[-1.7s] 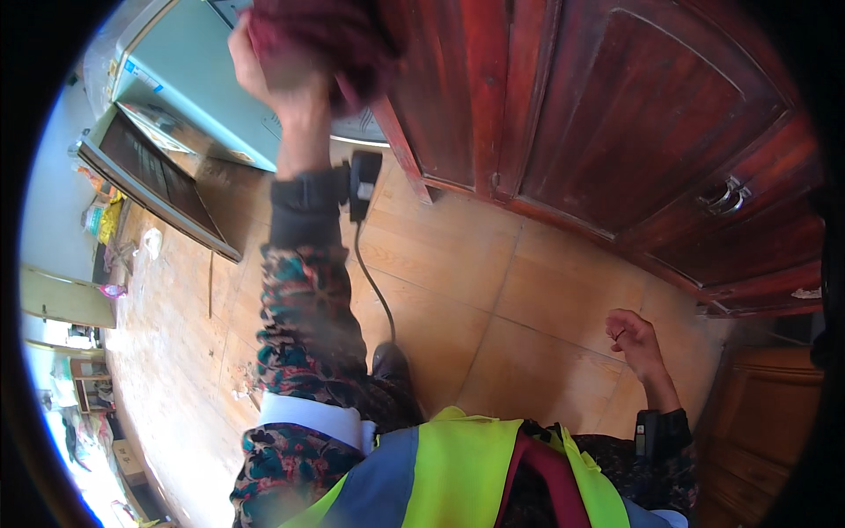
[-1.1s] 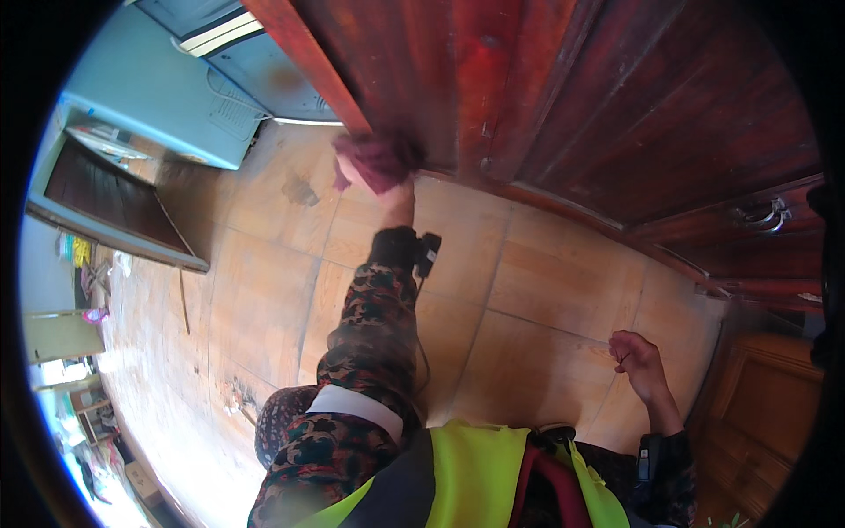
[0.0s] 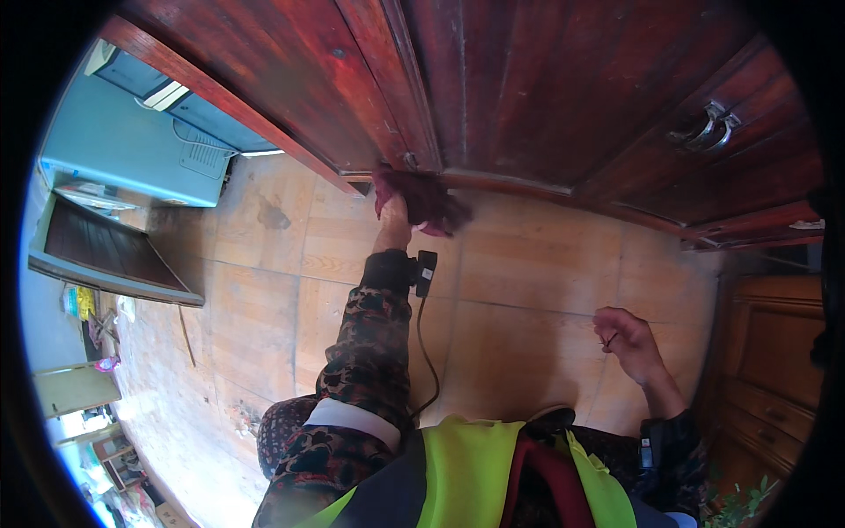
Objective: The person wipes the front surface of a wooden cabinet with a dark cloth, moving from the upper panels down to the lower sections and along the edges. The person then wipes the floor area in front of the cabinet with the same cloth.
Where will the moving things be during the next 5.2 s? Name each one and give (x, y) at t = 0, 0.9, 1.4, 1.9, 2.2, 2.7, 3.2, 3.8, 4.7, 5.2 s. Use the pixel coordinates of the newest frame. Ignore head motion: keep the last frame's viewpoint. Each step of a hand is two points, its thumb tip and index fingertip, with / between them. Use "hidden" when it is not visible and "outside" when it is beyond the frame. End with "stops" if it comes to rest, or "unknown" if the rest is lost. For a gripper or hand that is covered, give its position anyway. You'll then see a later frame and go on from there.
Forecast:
dark maroon cloth: (420, 199) (435, 205) (470, 205) (506, 218) (436, 207) (526, 220) (430, 216) (436, 239) (437, 134) (482, 75)
left hand: (405, 177)/(412, 178) (423, 187)/(430, 189) (473, 178)/(465, 171) (488, 193)/(492, 192) (428, 193)/(430, 191) (509, 209)/(511, 203) (412, 214)/(417, 206) (417, 224)/(442, 222) (471, 144)/(446, 104) (457, 75)/(435, 36)
right hand: (606, 339)/(596, 320) (446, 178)/(446, 178) (488, 177)/(488, 179) (533, 187)/(529, 190) (461, 175)/(459, 179) (562, 194)/(552, 196) (460, 176)/(452, 181) (433, 226)/(444, 222) (602, 386)/(599, 358) (630, 368)/(629, 342)

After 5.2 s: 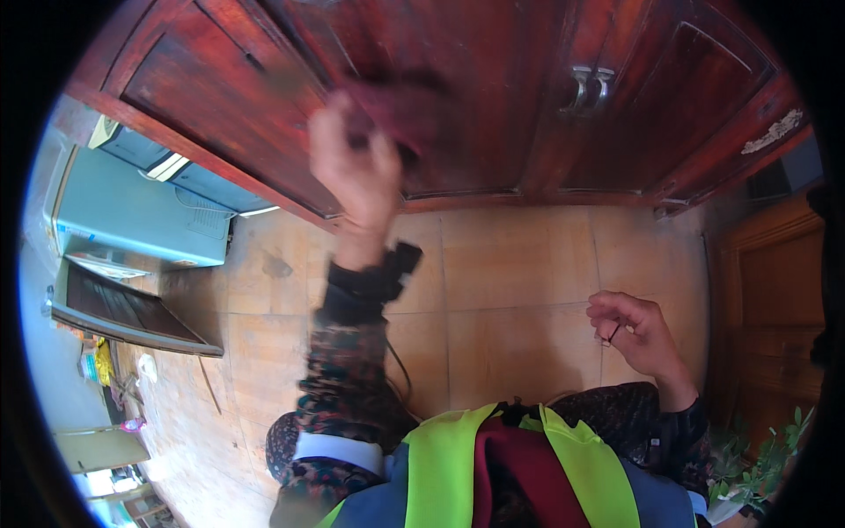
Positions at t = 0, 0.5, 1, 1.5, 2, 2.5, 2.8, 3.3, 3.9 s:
dark maroon cloth: (396, 116) (453, 188) (441, 17) (446, 190) (537, 21) (471, 187) (526, 137) (450, 141) (406, 109)
left hand: (380, 122)/(356, 98) (460, 199)/(464, 169) outside (472, 199)/(492, 184) outside (502, 203)/(516, 189) (488, 131)/(517, 110) (477, 159)/(496, 144) (367, 109)/(379, 76)

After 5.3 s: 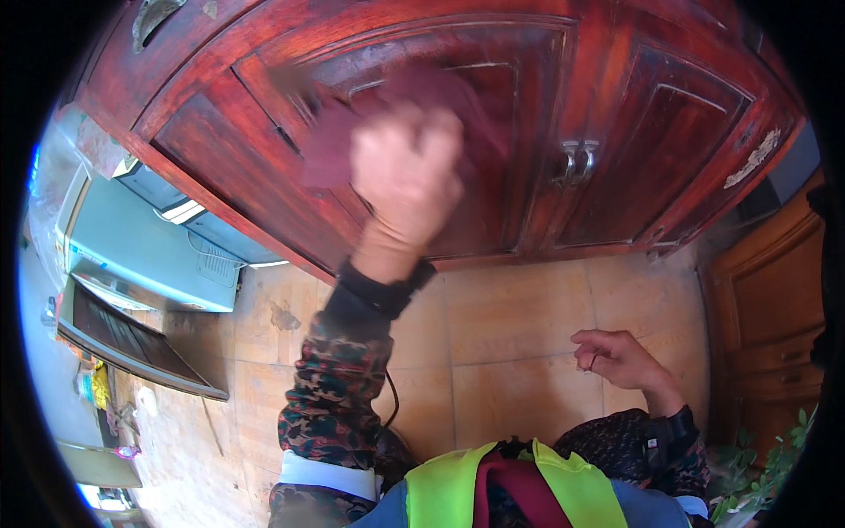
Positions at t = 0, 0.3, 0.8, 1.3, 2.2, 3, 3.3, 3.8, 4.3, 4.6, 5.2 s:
dark maroon cloth: (412, 119) (446, 212) (339, 117) (511, 97) (504, 136) (554, 298) (571, 271) (553, 95) (629, 162) (592, 126) (629, 92)
left hand: (429, 154)/(448, 119) (466, 227)/(481, 206) (336, 119)/(330, 77) (529, 138)/(551, 107) (508, 160)/(541, 130) (529, 285)/(541, 255) (546, 291)/(555, 201) (467, 205)/(454, 171) (434, 216)/(417, 179) (459, 230)/(447, 187) (480, 207)/(477, 149)
right hand: (584, 361)/(573, 343) (583, 364)/(570, 345) (592, 357)/(580, 338) (590, 356)/(578, 339) (595, 364)/(585, 343) (546, 324)/(585, 241) (546, 294)/(605, 205) (564, 118)/(573, 66) (606, 189)/(640, 140) (600, 124)/(623, 83) (641, 116)/(669, 80)

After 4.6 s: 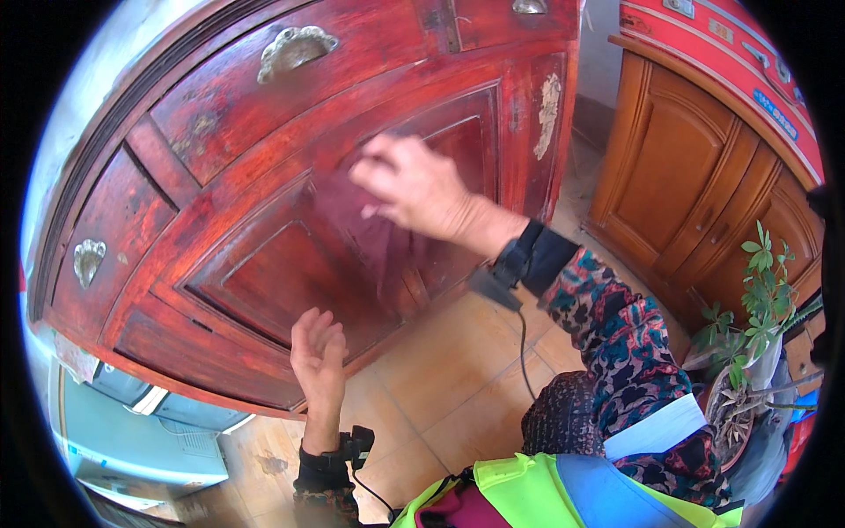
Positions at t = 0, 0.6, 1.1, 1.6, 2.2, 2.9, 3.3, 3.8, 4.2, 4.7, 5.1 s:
dark maroon cloth: (370, 218) (386, 172) (439, 156) (411, 179) (460, 178) (522, 136) (530, 89) (524, 194) (534, 48) (513, 74) (495, 90)
left hand: (335, 334)/(314, 309) (329, 315)/(306, 281) (251, 218)/(200, 181) (245, 223)/(194, 181) (244, 215)/(197, 176) (235, 212)/(194, 179) stops
right hand: (379, 209)/(371, 175) (409, 178)/(408, 140) (413, 183)/(401, 146) (388, 182)/(378, 165) (469, 193)/(472, 159) (511, 142)/(538, 126) (520, 98)/(546, 81) (520, 199)/(535, 171) (501, 67)/(534, 50) (509, 83)/(509, 51) (508, 83)/(499, 62)

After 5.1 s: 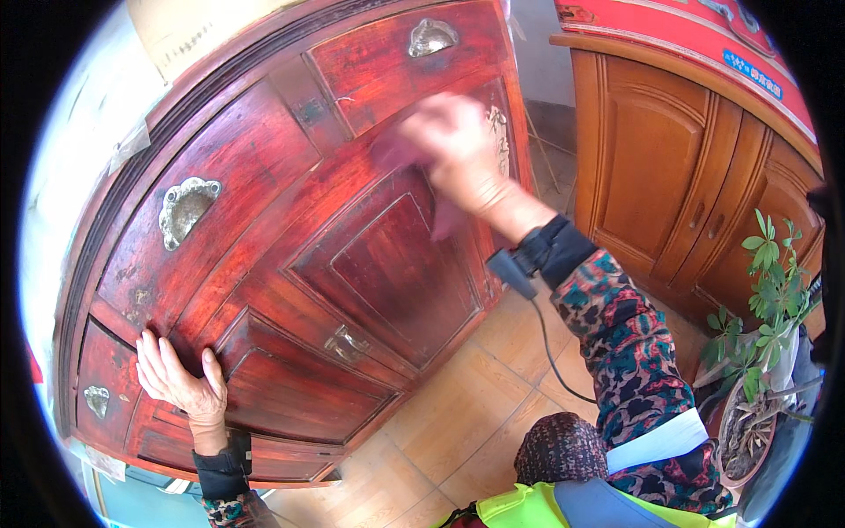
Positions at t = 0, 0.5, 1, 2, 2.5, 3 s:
dark maroon cloth: (416, 158) (417, 143) (466, 120) (520, 96) (541, 152) (533, 253)
right hand: (431, 143)/(411, 125) (443, 144)/(423, 130) (483, 129)/(471, 100) (513, 68)/(518, 55) (517, 165)/(538, 153) (529, 245)/(533, 256)

